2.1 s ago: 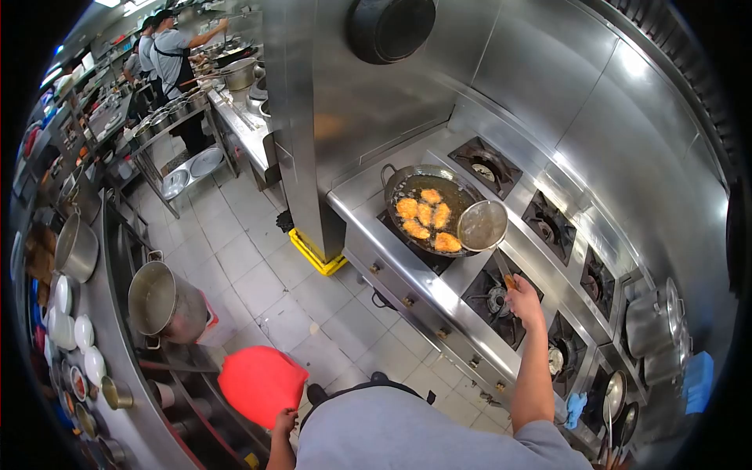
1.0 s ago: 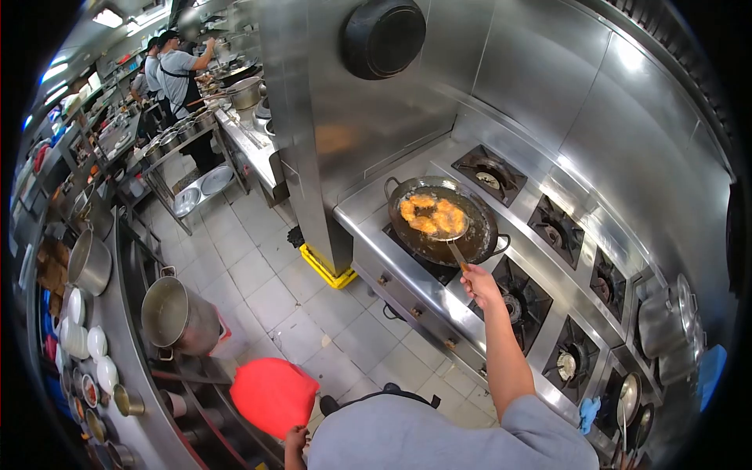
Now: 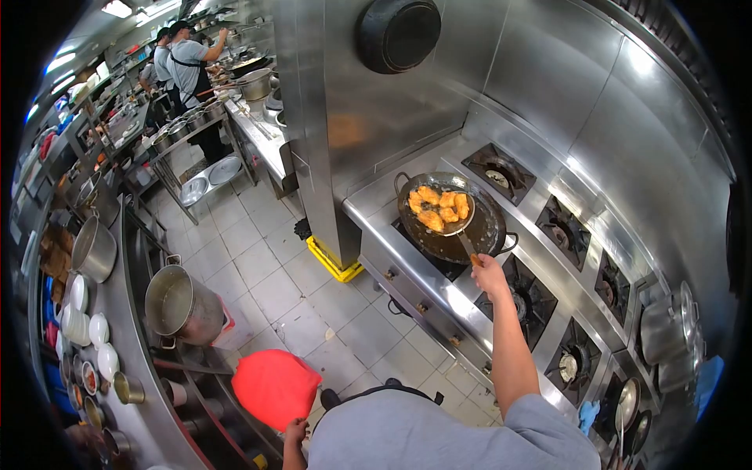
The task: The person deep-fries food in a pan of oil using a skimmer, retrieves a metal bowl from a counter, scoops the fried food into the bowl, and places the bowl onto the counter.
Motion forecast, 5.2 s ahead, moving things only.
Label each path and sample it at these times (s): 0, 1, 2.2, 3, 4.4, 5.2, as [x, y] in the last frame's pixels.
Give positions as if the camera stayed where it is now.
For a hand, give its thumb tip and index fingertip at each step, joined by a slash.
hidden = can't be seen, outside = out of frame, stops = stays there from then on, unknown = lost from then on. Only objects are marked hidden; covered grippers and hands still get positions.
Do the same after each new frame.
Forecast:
wire mesh skimmer with wooden handle: [457, 223] [479, 214] [457, 224] [461, 212] [468, 197] [488, 243]
left hand: [306, 418]/[306, 416] [308, 413]/[307, 411] [304, 418]/[304, 418] [306, 415]/[305, 412] [305, 418]/[304, 415] [295, 406]/[295, 403]
right hand: [475, 266]/[478, 253] [499, 276]/[502, 263] [472, 267]/[469, 260] [495, 272]/[499, 255] [490, 249]/[495, 236] [506, 296]/[507, 284]

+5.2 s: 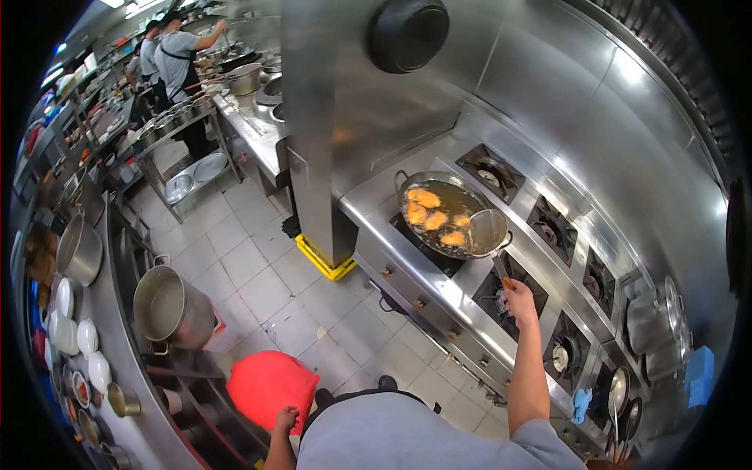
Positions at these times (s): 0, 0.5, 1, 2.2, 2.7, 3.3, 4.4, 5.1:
wire mesh skimmer with wooden handle: [489, 240] [451, 234] [439, 222] hidden hidden hidden hidden [452, 234]
golden fried food pieces: [434, 216] [427, 214] [430, 206] hidden hidden hidden [453, 216] [453, 216]
left hand: [298, 408]/[297, 405] [277, 429]/[276, 426] [299, 450]/[297, 447] outside outside outside unknown
right hand: [508, 289]/[507, 278] [467, 273]/[464, 268] [447, 261]/[445, 256] [354, 372]/[356, 371] [325, 420]/[325, 416] [334, 393]/[333, 391] [410, 415]/[412, 413] [442, 436]/[441, 431]

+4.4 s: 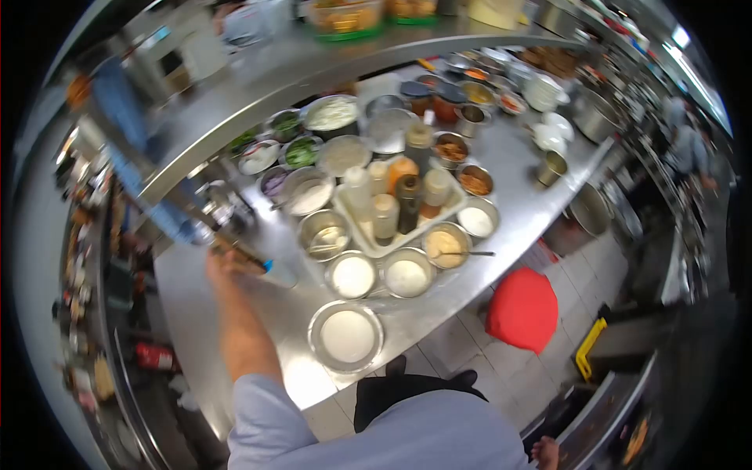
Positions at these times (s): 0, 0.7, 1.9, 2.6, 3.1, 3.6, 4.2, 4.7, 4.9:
wire mesh skimmer with wooden handle: hidden [635, 437] [635, 437] [635, 437] [642, 436] [645, 453] [632, 469] [630, 453] [629, 457]
perforated steel bowl: [226, 209] [214, 217] [428, 402] [598, 370] [631, 351] [637, 357] [630, 359] [628, 365] [631, 366]
left hand: [210, 244]/[215, 243] [221, 251]/[219, 243] [457, 404]/[457, 391] [589, 378]/[588, 370] [626, 339]/[627, 335] [634, 338]/[636, 335] [626, 346]/[627, 343] [622, 356]/[624, 353] [626, 358]/[627, 356]
right hand: [541, 435]/[539, 436] [528, 462]/[528, 461] [549, 421]/[545, 420] [641, 438]/[638, 433] [639, 444]/[639, 446] [639, 466]/[638, 465] outside outside outside

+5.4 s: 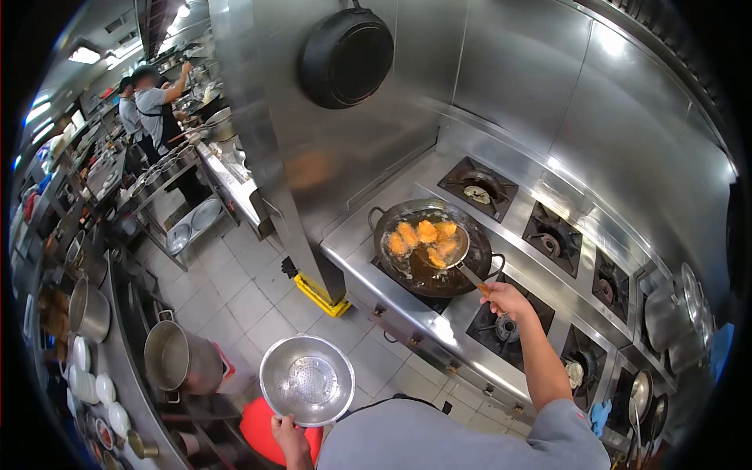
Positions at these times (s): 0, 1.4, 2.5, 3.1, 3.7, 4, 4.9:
wire mesh skimmer with wooden handle: [452, 254] [423, 264] [470, 219] [469, 226] [468, 232] [460, 248] [434, 249]
perforated steel bowl: [307, 380] [308, 374] [300, 373] [309, 362] [313, 348] [323, 338] [336, 277]
golden fried food pieces: [425, 240] [411, 245] [454, 193] [454, 200] [453, 207] [445, 226] [412, 229]
left hand: [290, 414]/[286, 413] [289, 405]/[284, 405] [283, 403]/[279, 405] [288, 392]/[283, 394] [291, 376]/[285, 379] [298, 366]/[292, 369] [310, 294]/[305, 299]
right hand: [489, 295]/[482, 286] [455, 321]/[455, 306] [500, 285]/[502, 271] unknown

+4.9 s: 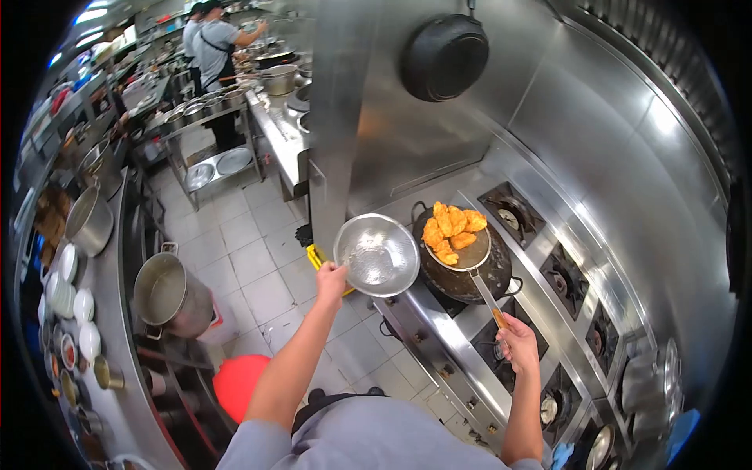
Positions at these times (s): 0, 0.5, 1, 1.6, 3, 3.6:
wire mesh skimmer with wooden handle: [466, 256] [397, 269] [422, 256] [516, 261] hidden hidden
perforated steel bowl: [376, 255] [371, 263] [373, 271] [376, 283] outside hidden
golden fried food pieces: [451, 231] [365, 266] [371, 274] [373, 287] outside hidden
left hand: [345, 265]/[339, 268] [339, 267]/[332, 270] [343, 278]/[338, 279] [338, 294]/[335, 292] outside unknown
right hand: [501, 328]/[503, 314] [461, 337]/[458, 316] [445, 358]/[453, 341] [511, 332]/[521, 320] [408, 341]/[406, 321] outside/[271, 458]

